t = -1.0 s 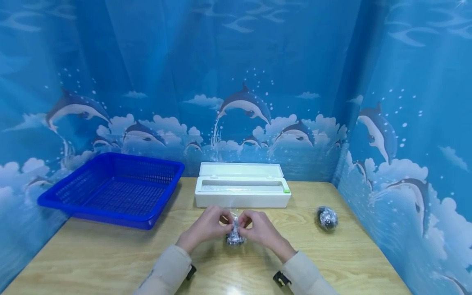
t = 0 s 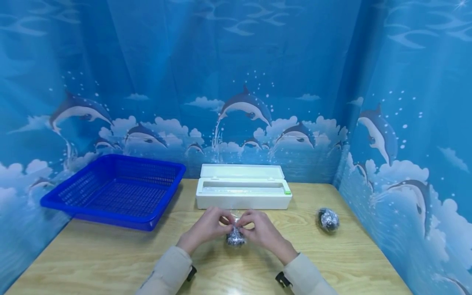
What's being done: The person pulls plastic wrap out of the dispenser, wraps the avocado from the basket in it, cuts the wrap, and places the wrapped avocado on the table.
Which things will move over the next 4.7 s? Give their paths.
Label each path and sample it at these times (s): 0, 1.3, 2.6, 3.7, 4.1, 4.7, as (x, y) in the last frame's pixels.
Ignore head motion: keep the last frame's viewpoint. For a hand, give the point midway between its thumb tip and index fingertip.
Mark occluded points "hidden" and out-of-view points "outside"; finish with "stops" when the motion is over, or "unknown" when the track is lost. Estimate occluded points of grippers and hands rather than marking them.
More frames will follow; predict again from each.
dark avocado in plastic wrap: (236, 238) (232, 239) (229, 234) (227, 230) (227, 236) (228, 240)
left hand: (233, 227) (231, 233) (223, 232) (225, 233) (223, 230) (225, 229)
right hand: (237, 230) (235, 230) (250, 233) (229, 237) (235, 233) (234, 231)

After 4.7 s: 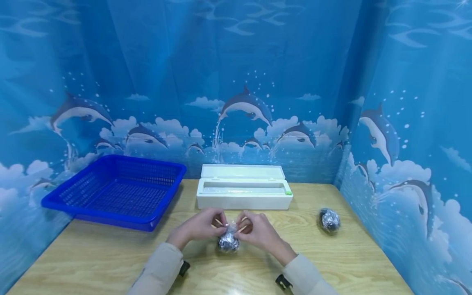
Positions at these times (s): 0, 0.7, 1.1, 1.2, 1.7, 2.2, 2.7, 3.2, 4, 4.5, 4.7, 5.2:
dark avocado in plastic wrap: (229, 241) (229, 241) (230, 240) (230, 240) (229, 239) (231, 233) (235, 225) (236, 222) (246, 220) (277, 213) (289, 211) (305, 214)
left hand: (225, 229) (225, 232) (223, 236) (223, 237) (223, 239) (227, 236) (233, 225) (235, 219) (247, 212) (274, 208) (284, 207) (301, 210)
right hand: (235, 232) (230, 231) (235, 230) (235, 229) (231, 239) (233, 230) (236, 221) (240, 214) (249, 212) (280, 206) (292, 204) (308, 208)

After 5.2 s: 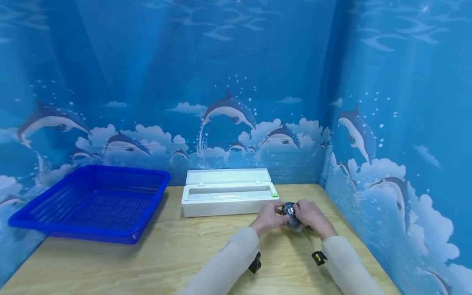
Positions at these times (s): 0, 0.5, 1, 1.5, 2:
left hand: (287, 212) (291, 213) (288, 210) (266, 208) unknown
right hand: (294, 210) (297, 212) (295, 206) (276, 202) unknown

